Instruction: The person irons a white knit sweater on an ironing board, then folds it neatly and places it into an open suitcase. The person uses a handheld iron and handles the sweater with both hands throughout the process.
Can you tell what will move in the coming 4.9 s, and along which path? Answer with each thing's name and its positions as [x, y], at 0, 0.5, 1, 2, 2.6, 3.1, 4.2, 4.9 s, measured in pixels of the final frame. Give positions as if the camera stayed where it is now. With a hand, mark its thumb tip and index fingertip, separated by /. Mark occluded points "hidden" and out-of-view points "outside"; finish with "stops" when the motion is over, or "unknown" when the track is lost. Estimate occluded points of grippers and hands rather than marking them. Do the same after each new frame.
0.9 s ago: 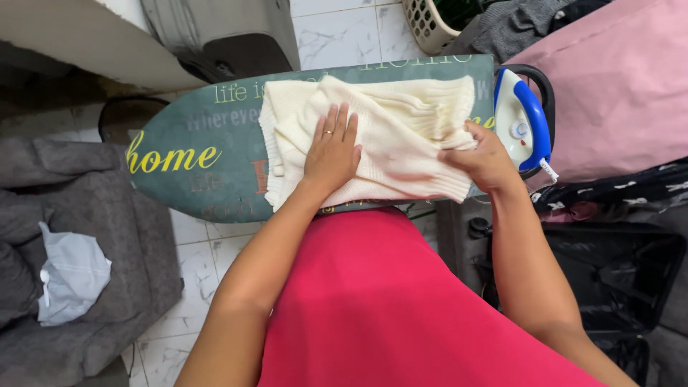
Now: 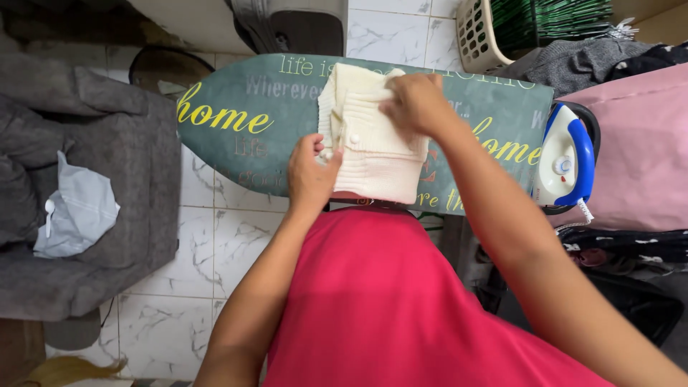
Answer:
white knit sweater: [374, 134] [356, 129] [362, 131] [427, 127] [438, 144] [494, 209] [474, 207] [463, 182]
left hand: [342, 153]/[320, 140] [342, 167]/[329, 156] [342, 123]/[321, 96] [343, 119]/[358, 126] [396, 137]/[393, 136] [438, 176]/[442, 164] [436, 177]/[435, 176] [436, 159]/[432, 150]
right hand: [383, 110]/[394, 79] [336, 90]/[339, 76] [373, 134]/[384, 97] [422, 176]/[400, 153] [453, 154]/[451, 141] [490, 233]/[488, 205] [472, 231]/[477, 216] [461, 207]/[467, 200]

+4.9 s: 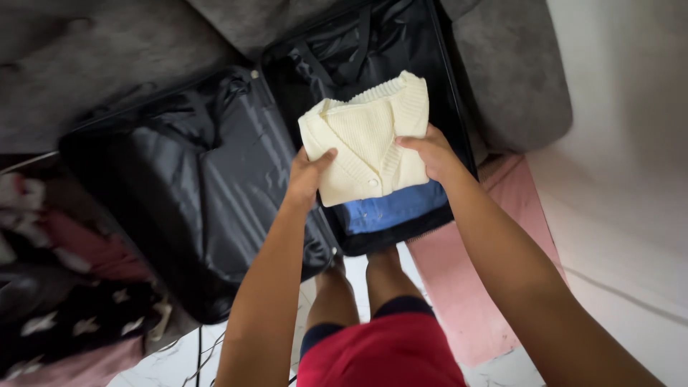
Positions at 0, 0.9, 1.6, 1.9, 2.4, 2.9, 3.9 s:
white knit sweater: [365, 142] [371, 149] [378, 155] [378, 155] [380, 156] [355, 149] [396, 107]
black suitcase straps: [342, 73] [343, 71] [342, 11] [343, 34] [347, 23] stops
left hand: [333, 150]/[327, 141] [297, 123]/[309, 108] [323, 47]/[309, 10] [327, 87]/[307, 62] [352, 173]/[339, 176] [382, 196]/[370, 187] [420, 158]/[410, 118]
right hand: [399, 141]/[397, 125] [410, 115]/[415, 84] [376, 30]/outside [361, 56]/[363, 31] [408, 154]/[414, 139] [344, 111]/[331, 93] [419, 119]/[427, 100]

